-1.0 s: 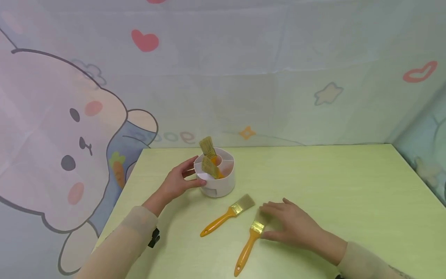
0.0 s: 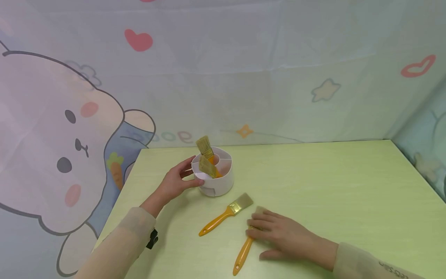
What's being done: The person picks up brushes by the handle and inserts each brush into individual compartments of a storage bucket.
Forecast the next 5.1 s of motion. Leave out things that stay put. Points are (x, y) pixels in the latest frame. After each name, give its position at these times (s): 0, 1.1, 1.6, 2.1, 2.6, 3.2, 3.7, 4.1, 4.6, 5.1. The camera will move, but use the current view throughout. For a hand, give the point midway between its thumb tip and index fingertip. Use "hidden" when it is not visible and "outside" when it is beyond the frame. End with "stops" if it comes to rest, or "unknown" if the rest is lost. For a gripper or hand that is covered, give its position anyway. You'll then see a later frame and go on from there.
yellow-handled paintbrush: (250, 238) (269, 217) (274, 209) (278, 206) (278, 205) (277, 204) (275, 202) (274, 201) (273, 202) (276, 198)
right hand: (250, 238) (268, 216) (273, 209) (278, 205) (284, 207) (279, 201) (271, 198) (268, 196) (267, 196) (272, 194)

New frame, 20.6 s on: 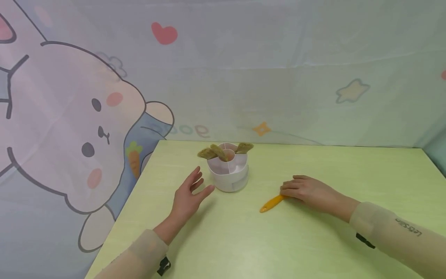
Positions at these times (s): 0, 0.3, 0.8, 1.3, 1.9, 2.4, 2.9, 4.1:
right hand: (281, 192) (285, 193) (288, 200) (285, 198) (285, 196) (286, 197) (283, 195) (284, 193)

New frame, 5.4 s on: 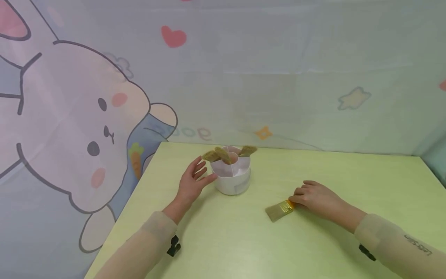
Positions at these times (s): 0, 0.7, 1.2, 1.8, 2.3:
yellow-handled paintbrush: (293, 203) (293, 203) (293, 203) (285, 185) (270, 167)
left hand: (208, 163) (212, 169) (215, 171) stops
right hand: (289, 199) (288, 199) (289, 199) (280, 185) (267, 170)

